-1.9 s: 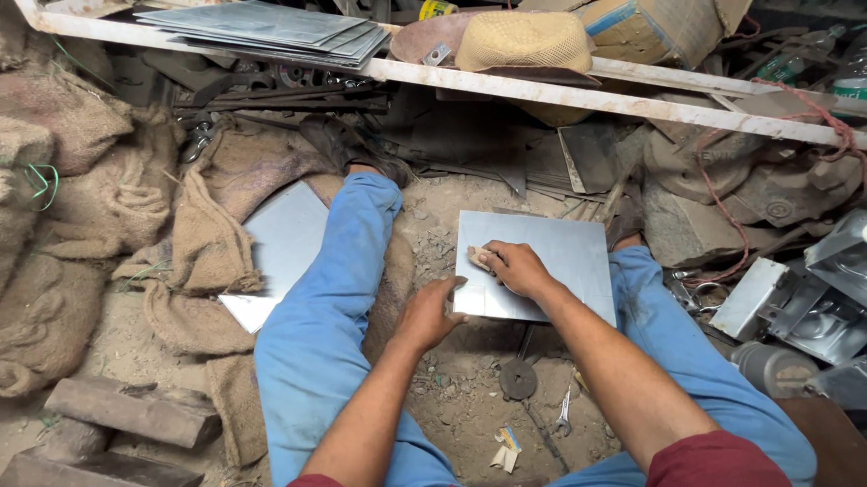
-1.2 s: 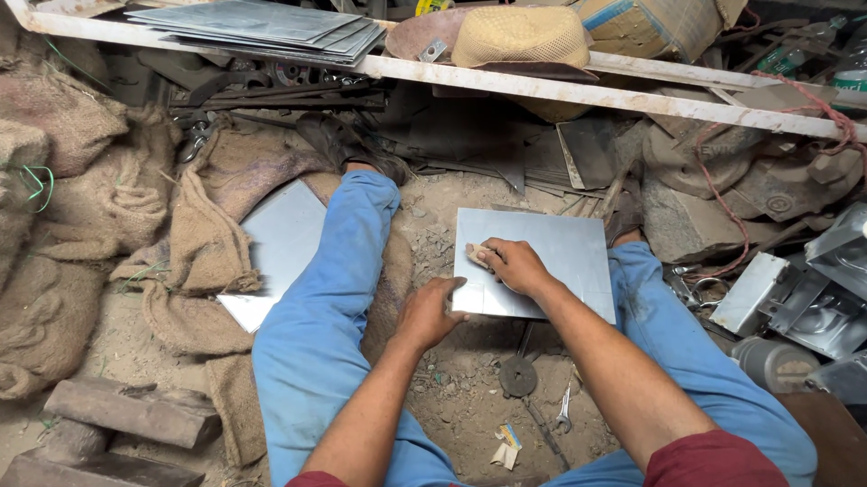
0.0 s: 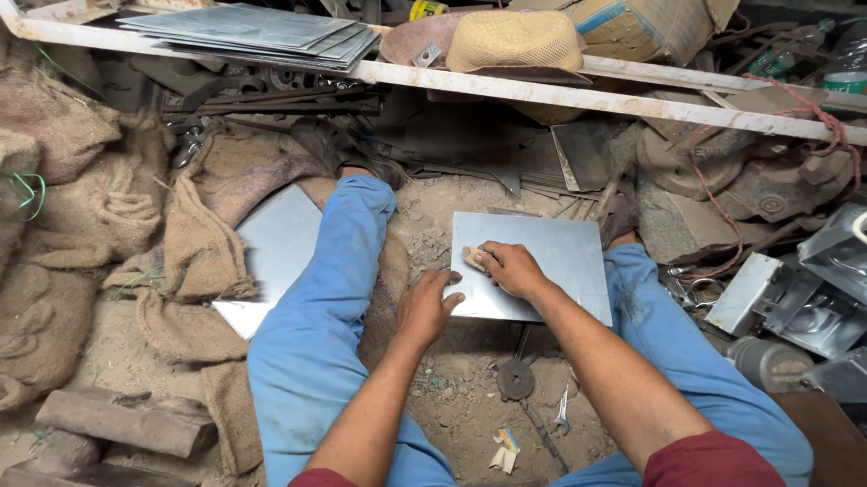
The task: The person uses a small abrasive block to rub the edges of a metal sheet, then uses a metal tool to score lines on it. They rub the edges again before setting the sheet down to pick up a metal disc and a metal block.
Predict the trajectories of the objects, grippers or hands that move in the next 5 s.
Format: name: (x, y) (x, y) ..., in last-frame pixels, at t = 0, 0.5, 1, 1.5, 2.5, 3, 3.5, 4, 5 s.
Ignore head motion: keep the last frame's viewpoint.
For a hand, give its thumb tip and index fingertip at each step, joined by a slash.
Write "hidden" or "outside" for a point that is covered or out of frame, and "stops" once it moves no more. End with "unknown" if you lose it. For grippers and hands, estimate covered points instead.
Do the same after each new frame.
left hand: (463, 296)/(457, 277) (466, 323)/(458, 284) (467, 322)/(467, 285) (468, 322)/(467, 285) (467, 322)/(467, 285) (473, 329)/(440, 287) (470, 320)/(447, 286) (472, 323)/(462, 282) (477, 312)/(437, 270)

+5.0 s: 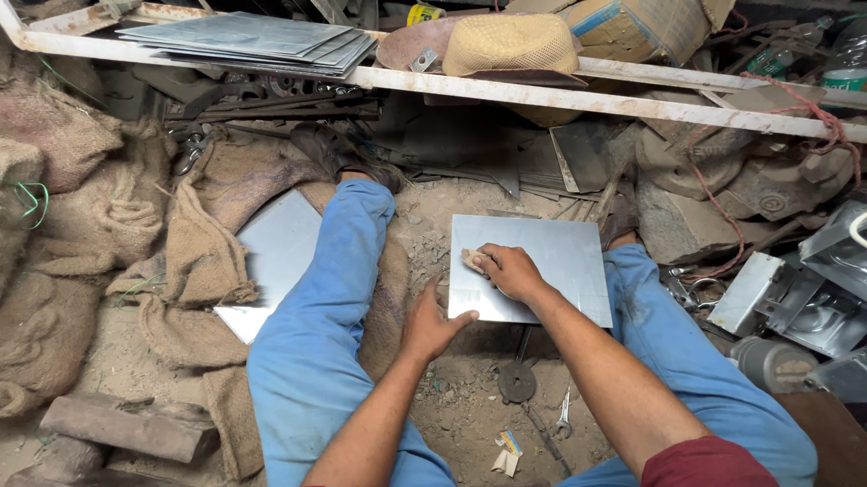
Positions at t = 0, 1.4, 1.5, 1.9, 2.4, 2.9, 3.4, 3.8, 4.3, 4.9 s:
metal scoring blade with beige wrapped grip: (477, 261) (501, 273) (501, 272) (498, 270) (498, 273) (498, 275) (501, 277) (518, 279) (498, 276) (497, 279)
left hand: (476, 316)/(436, 275) (466, 296)/(468, 300) stops
right hand: (474, 259)/(476, 261) (465, 281)/(461, 271) (464, 283)/(460, 274) (459, 283)/(456, 275) (459, 285)/(456, 280) (459, 285)/(455, 277) (465, 285)/(459, 283) (485, 287)/(479, 284) (459, 280)/(456, 270) (463, 289)/(457, 284)

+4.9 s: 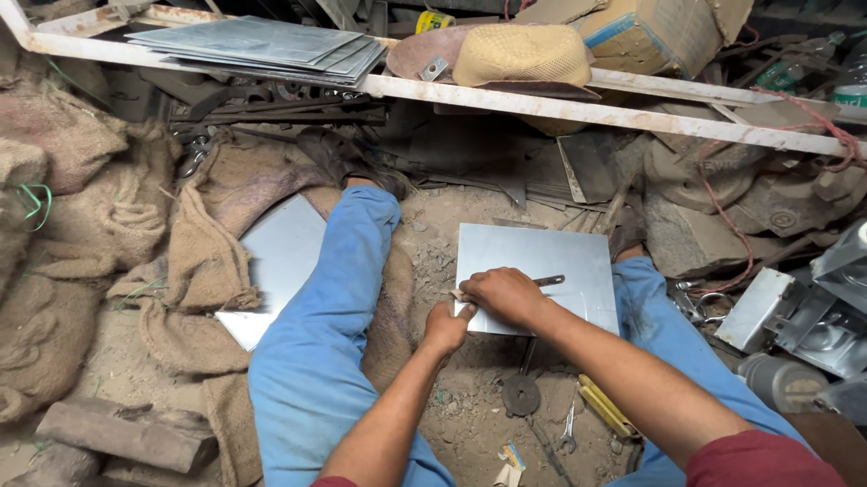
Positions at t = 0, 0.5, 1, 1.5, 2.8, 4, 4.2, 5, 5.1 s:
metal scoring blade with beige wrapped grip: (507, 288) (532, 295) (507, 285) (528, 293) (555, 376) (562, 367) (566, 368) (591, 353) (593, 353)
left hand: (472, 307)/(471, 306) (472, 305)/(468, 304) (475, 306)/(471, 303) (473, 307)/(472, 306) (476, 335)/(501, 294) (487, 308)/(487, 309) (489, 316)/(484, 330) (462, 282)/(449, 272) (461, 285)/(450, 280)
right hand: (472, 298)/(466, 293) (514, 304)/(492, 293) (468, 294)/(465, 286) (500, 299)/(483, 292) (544, 381)/(544, 367) (547, 366)/(544, 361) (559, 354)/(549, 354) (589, 331)/(580, 326) (591, 331)/(581, 325)

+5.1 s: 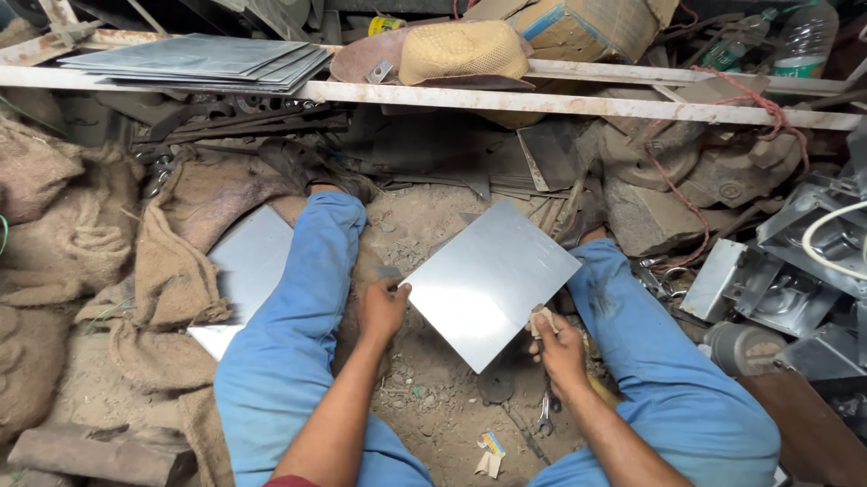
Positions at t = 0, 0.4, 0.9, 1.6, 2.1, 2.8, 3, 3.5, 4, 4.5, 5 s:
rectangular shiny metal sheet: (492, 283) (487, 282) (491, 265) stops
metal scoring blade with beige wrapped grip: (545, 340) (564, 319) (566, 318) (574, 310) stops
left hand: (409, 284)/(400, 280) (430, 339)/(421, 344) (437, 318)/(434, 328) (399, 302)/(405, 297) (446, 321)/(448, 320) (461, 341)/(441, 300) (472, 344)/(449, 306) (462, 344)/(451, 307) (449, 336)/(439, 298) (451, 340)/(440, 301) (456, 341)/(433, 301)
right hand: (539, 318)/(533, 313) (557, 300)/(549, 299) (563, 291)/(553, 289) (568, 294)/(562, 290) (564, 298)/(559, 296) (566, 298)/(564, 292) (564, 298)/(564, 292) (565, 299)/(566, 294) (559, 302)/(556, 299) stops

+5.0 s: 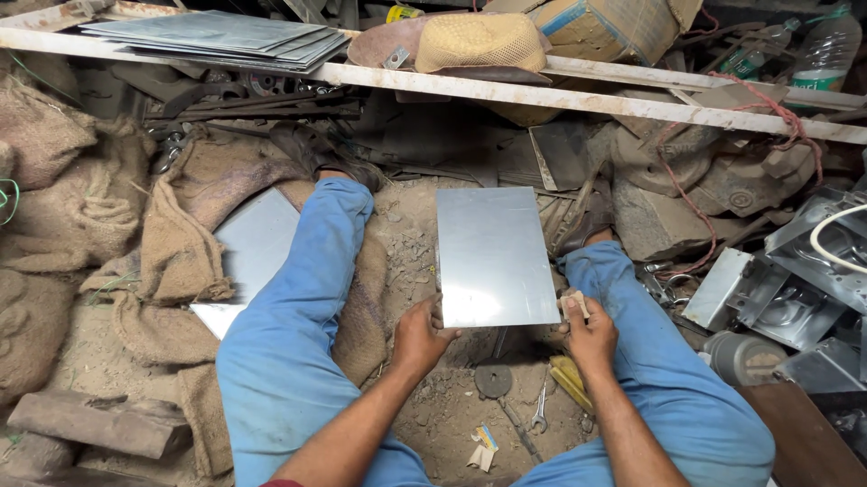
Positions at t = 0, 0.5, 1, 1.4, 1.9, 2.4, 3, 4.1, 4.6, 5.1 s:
metal scoring blade with beige wrapped grip: (576, 311) (575, 311) (574, 311) (572, 311) (573, 312) (570, 311) (527, 326) (470, 302) (463, 323) (469, 301)
left hand: (460, 335)/(439, 294) (457, 335)/(443, 298) (455, 336)/(440, 299) (455, 337)/(440, 301) (458, 338)/(438, 304) (460, 337)/(436, 305) (463, 299)/(459, 319) (455, 303)/(461, 312) stops
right hand: (568, 300)/(564, 296) (568, 300)/(564, 297) (567, 300)/(564, 296) (566, 300)/(562, 297) (565, 301)/(561, 299) (564, 302)/(560, 299) (519, 326)/(521, 314) (464, 300)/(473, 300) (459, 319)/(468, 324) (463, 296)/(472, 302)

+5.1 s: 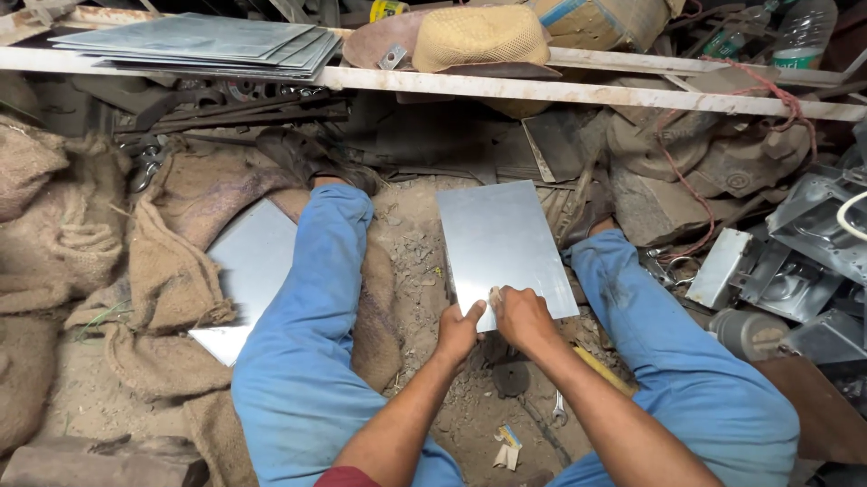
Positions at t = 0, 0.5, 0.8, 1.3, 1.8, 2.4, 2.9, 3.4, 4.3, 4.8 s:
metal scoring blade with beige wrapped grip: (499, 300) (498, 300) (501, 325) (504, 303) (498, 305) (502, 303) (494, 300) (513, 352) (501, 316) (500, 300)
right hand: (493, 297)/(501, 302) (494, 297)/(503, 303) (499, 334)/(508, 340) (497, 301)/(505, 300) (499, 306)/(502, 309) (498, 304)/(504, 302) (499, 307)/(504, 309) (514, 350)/(522, 355) (500, 318)/(505, 318) (497, 301)/(503, 303)

